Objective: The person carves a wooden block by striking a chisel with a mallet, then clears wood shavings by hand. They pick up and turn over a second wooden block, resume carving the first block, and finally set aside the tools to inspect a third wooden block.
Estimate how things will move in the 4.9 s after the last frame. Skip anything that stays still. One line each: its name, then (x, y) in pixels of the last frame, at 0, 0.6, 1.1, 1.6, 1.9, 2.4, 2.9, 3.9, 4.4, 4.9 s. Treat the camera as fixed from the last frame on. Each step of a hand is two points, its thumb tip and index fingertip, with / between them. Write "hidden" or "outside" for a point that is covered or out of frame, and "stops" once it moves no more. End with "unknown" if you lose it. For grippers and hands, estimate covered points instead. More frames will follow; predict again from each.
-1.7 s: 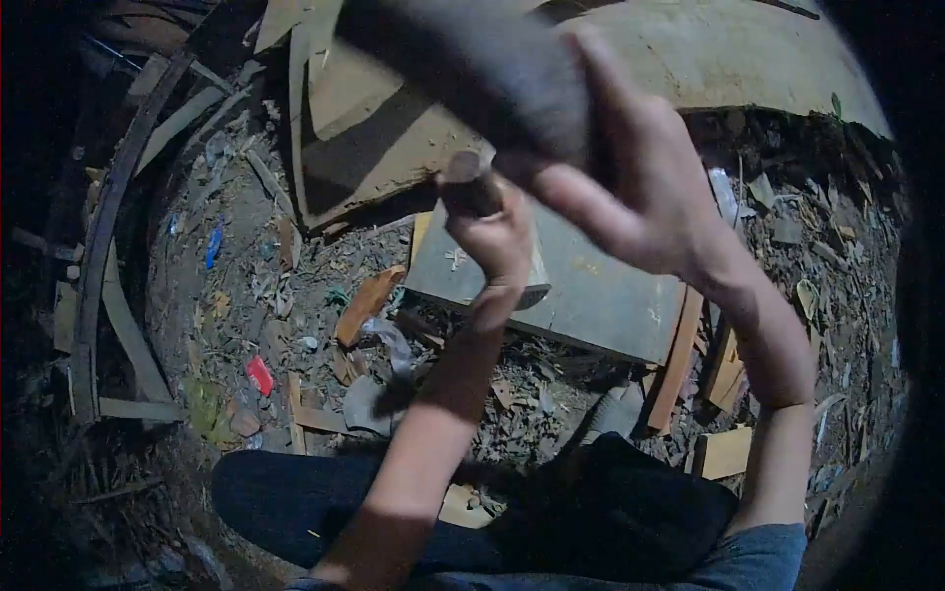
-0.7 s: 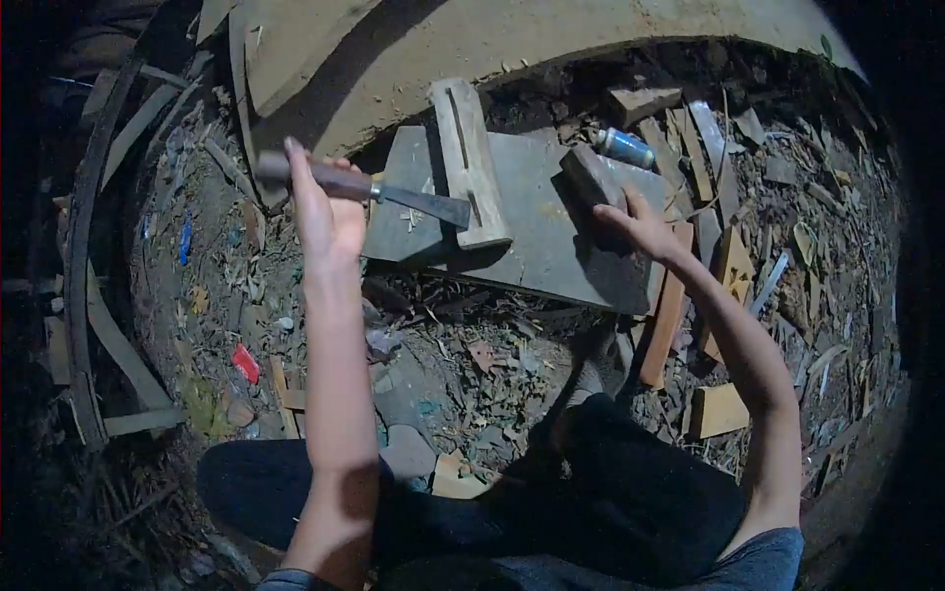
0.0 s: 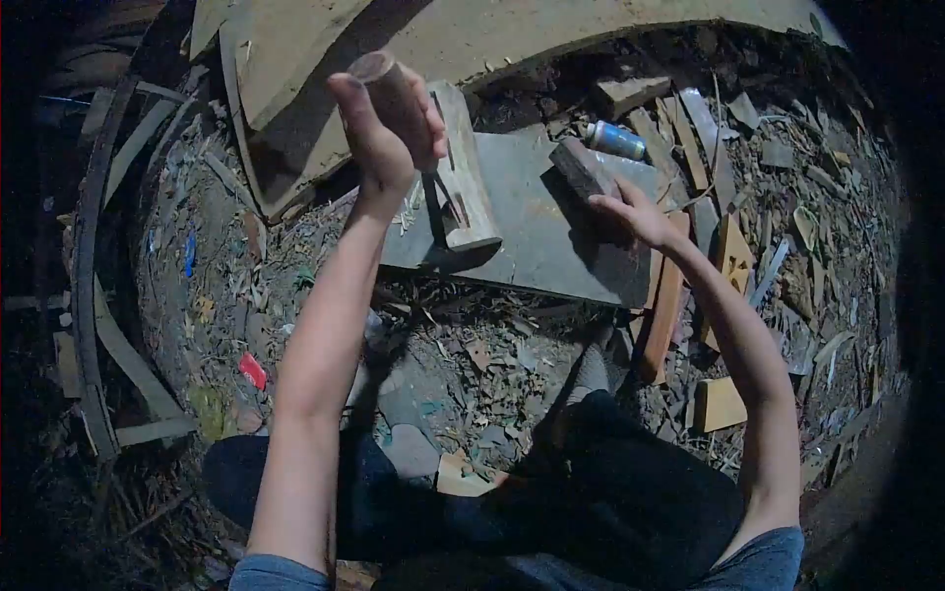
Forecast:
wooden-handled chisel: (412, 137) (456, 112) (513, 111) (406, 134) (361, 184) (342, 184) (349, 192) (353, 207) (355, 213) (345, 177)
dark wooden block mallet: (594, 186) (616, 108) (640, 28) (610, 125) (607, 193) (608, 188) (607, 191) (394, 137) (574, 158) (594, 192)
left hand: (314, 87)/(418, 103) (489, 101)/(473, 96) (541, 112)/(524, 96) (428, 81)/(422, 104) (291, 135)/(323, 145) (289, 139)/(302, 145) (289, 142)/(302, 160) (445, 158)/(420, 150) (314, 188)/(308, 189) (253, 137)/(284, 137)
right hand: (595, 200)/(596, 184) (617, 131)/(615, 126) (646, 75)/(637, 21) (608, 144)/(610, 142) (604, 206)/(622, 190) (606, 204)/(618, 188) (607, 204)/(619, 190) (477, 219)/(469, 69) (567, 178)/(587, 158) (592, 207)/(600, 190)

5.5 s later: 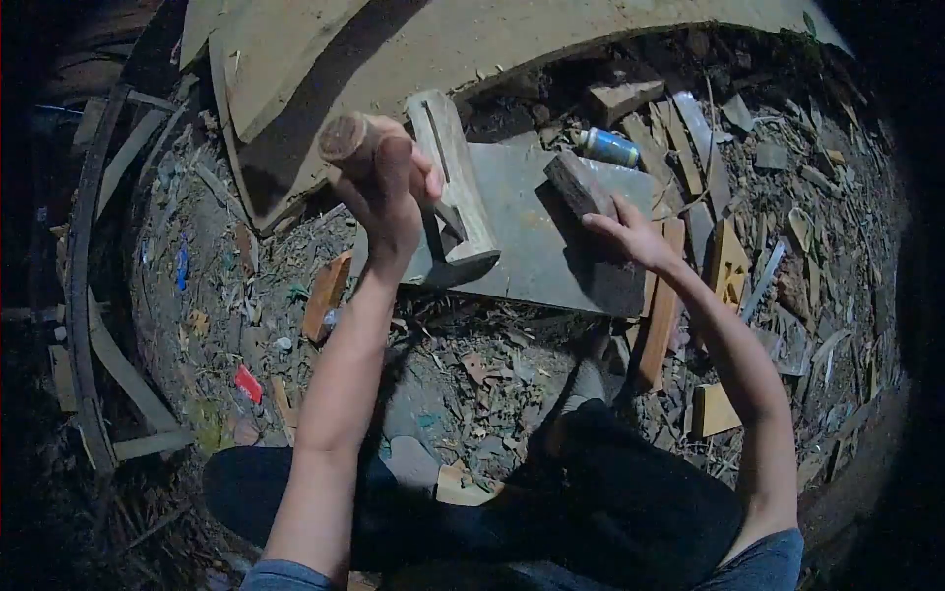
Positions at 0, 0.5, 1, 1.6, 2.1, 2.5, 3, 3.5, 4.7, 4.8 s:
wooden-handled chisel: (396, 177) (471, 122) (514, 115) (349, 196) (376, 202) (365, 223) (369, 222) hidden (359, 189) (373, 173)
dark wooden block mallet: (589, 201) (602, 145) (742, 43) (591, 211) (591, 222) (593, 222) (590, 222) (441, 166) (590, 207) (591, 207)
left hand: (385, 140)/(404, 147) (504, 114)/(488, 108) (535, 119)/(520, 107) (266, 140)/(298, 154) (353, 195)/(334, 170) (294, 178)/(307, 178) (328, 171)/(332, 179) (458, 177)/(411, 139) (231, 138)/(300, 145) (268, 121)/(347, 127)
right hand: (589, 218)/(595, 203) (605, 171)/(612, 142) (696, 108)/(675, 58) (596, 232)/(616, 212) (597, 247)/(612, 212) (597, 241)/(607, 218) (595, 244)/(605, 217) (500, 256)/(506, 112) (592, 222)/(602, 205) (592, 224)/(604, 204)

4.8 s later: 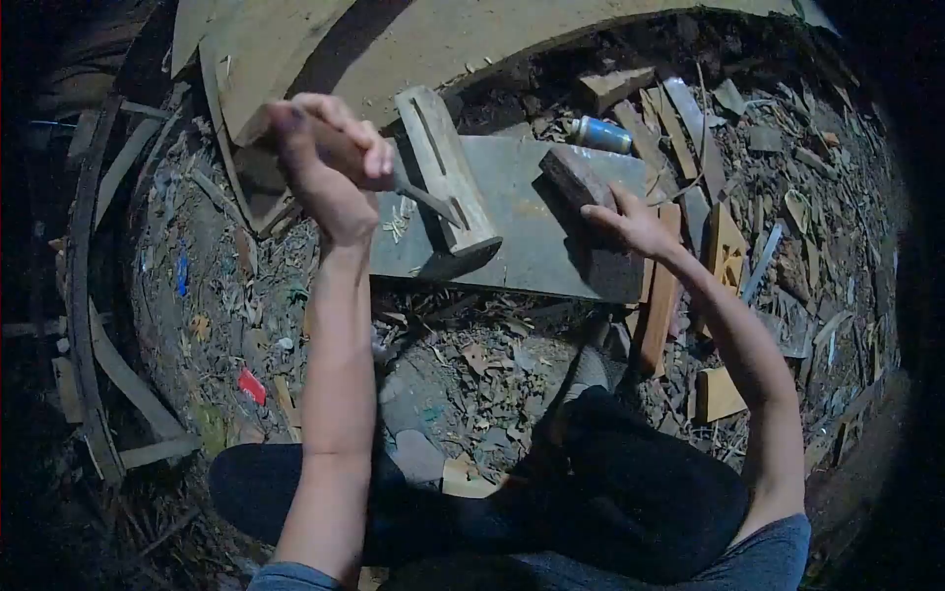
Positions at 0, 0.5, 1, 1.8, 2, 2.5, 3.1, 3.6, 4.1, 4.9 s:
wooden-handled chisel: (363, 165) (389, 175) (406, 113) (529, 90) (511, 96) (360, 185) (371, 190) (402, 197) (356, 211) (392, 152)
dark wooden block mallet: (585, 194) (585, 193) (584, 188) (601, 62) (577, 80) (590, 198) (588, 194) (589, 195) (589, 195) outside
left hand: (259, 119)/(336, 122) (366, 132)/(392, 139) (445, 86)/(440, 113) (548, 104)/(541, 81) (534, 94)/(520, 74) (261, 152)/(304, 141) (306, 138)/(338, 169) (345, 186)/(339, 151) (277, 160)/(285, 189) (426, 117)/(400, 130)
right hand: (587, 211)/(598, 191) (587, 210)/(596, 195) (587, 202)/(596, 186) (609, 103)/(613, 67) (591, 135)/(602, 92) (593, 222)/(613, 197) (595, 224)/(615, 192) (596, 221)/(615, 195) (598, 221)/(617, 188) (569, 102)/outside

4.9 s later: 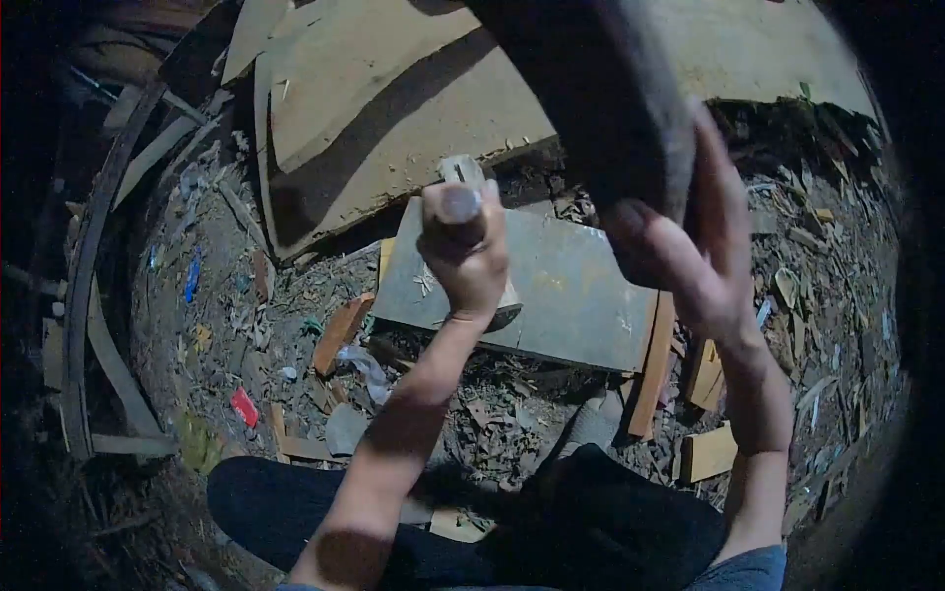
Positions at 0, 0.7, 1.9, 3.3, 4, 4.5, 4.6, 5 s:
wooden-handled chisel: (459, 217) (422, 260) (491, 219) (499, 193) (496, 195) (442, 238) (436, 240) (410, 260)
dark wooden block mallet: (605, 111) (586, 222) (587, 274) (656, 152) (611, 166) (557, 306) (551, 308) (562, 299)
left hand: (492, 193)/(469, 200) (406, 205)/(396, 223) (508, 173)/(499, 185) (531, 158)/(517, 171) (533, 164)/(516, 174) (387, 177)/(412, 187) (359, 184)/(386, 182) (322, 237)/(340, 235)
right hand: (629, 222)/(630, 90) (587, 252)/(598, 237) (589, 294)/(600, 273) (655, 158)/(635, 116) (617, 196)/(617, 194) (566, 335)/(580, 306) (561, 338)/(575, 305) (571, 323)/(586, 291)

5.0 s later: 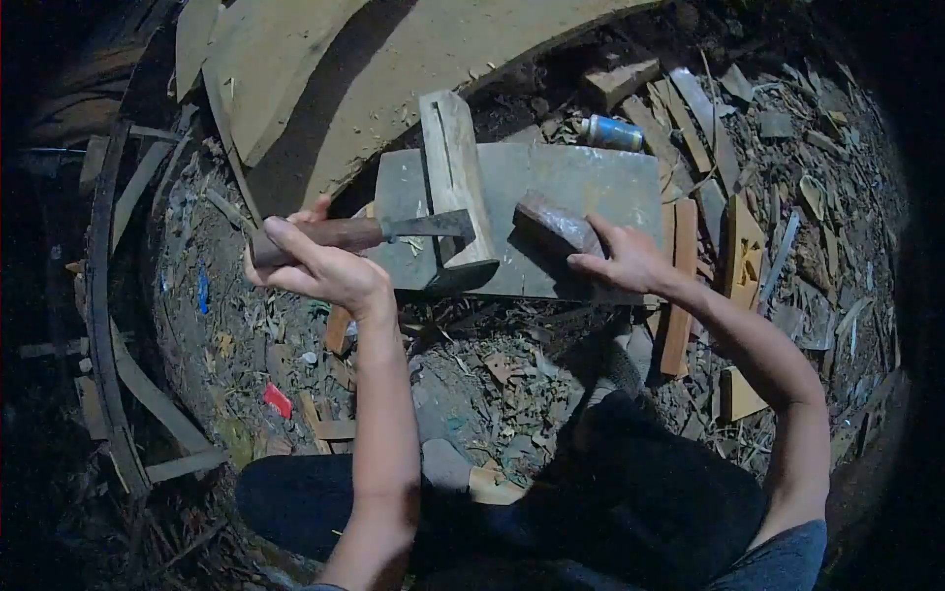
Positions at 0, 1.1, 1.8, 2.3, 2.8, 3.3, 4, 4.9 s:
wooden-handled chisel: (363, 232) (386, 165) (347, 229) (366, 237) (366, 170) (427, 160) (529, 175) (360, 231)
dark wooden block mallet: (563, 233) (381, 40) (550, 153) (585, 210) (587, 207) (590, 206) (762, 95) (581, 211)
left hand: (258, 237)/(283, 226) (417, 140)/(391, 148) (297, 186)/(315, 210) (288, 233)/(312, 225) (278, 164)/(374, 139) (461, 155)/(445, 157) (566, 136)/(549, 139) (267, 237)/(305, 198)
right hand: (576, 261)/(590, 220) (451, 154)/(477, 24) (546, 188)/(569, 169) (590, 231)/(597, 205) (593, 230)/(594, 201) (595, 227)/(599, 204) (765, 233)/(714, 153) (601, 247)/(609, 191)

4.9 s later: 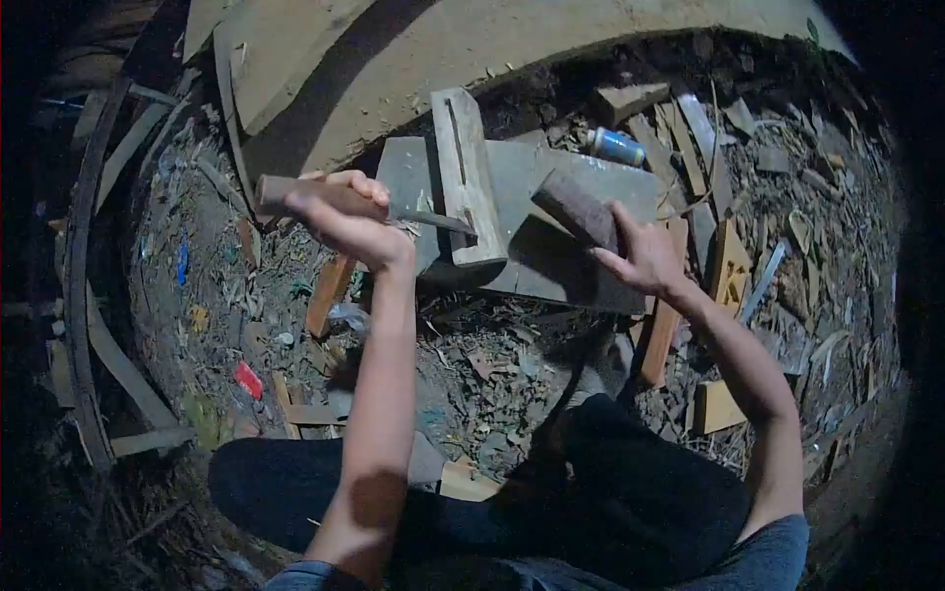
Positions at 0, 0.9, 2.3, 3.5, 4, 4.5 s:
wooden-handled chisel: (372, 208) (363, 228) (391, 204) (409, 153) (424, 175) (424, 175)
dark wooden block mallet: (582, 217) (569, 252) (470, 145) (681, 228) stops
pale slotted wooden block: (467, 180) (467, 180) (467, 180) (467, 180) (485, 201) (516, 214)
left hand: (276, 201)/(317, 167) (268, 192)/(279, 210) (366, 164)/(371, 151) (429, 155)/(381, 133) (470, 247)/(437, 174) (392, 194)/(408, 188)
right hand: (598, 253)/(611, 202) (596, 276)/(598, 232) (507, 211)/(529, 127) (575, 265)/(561, 230) (581, 220)/(562, 168) (592, 297)/(575, 234)

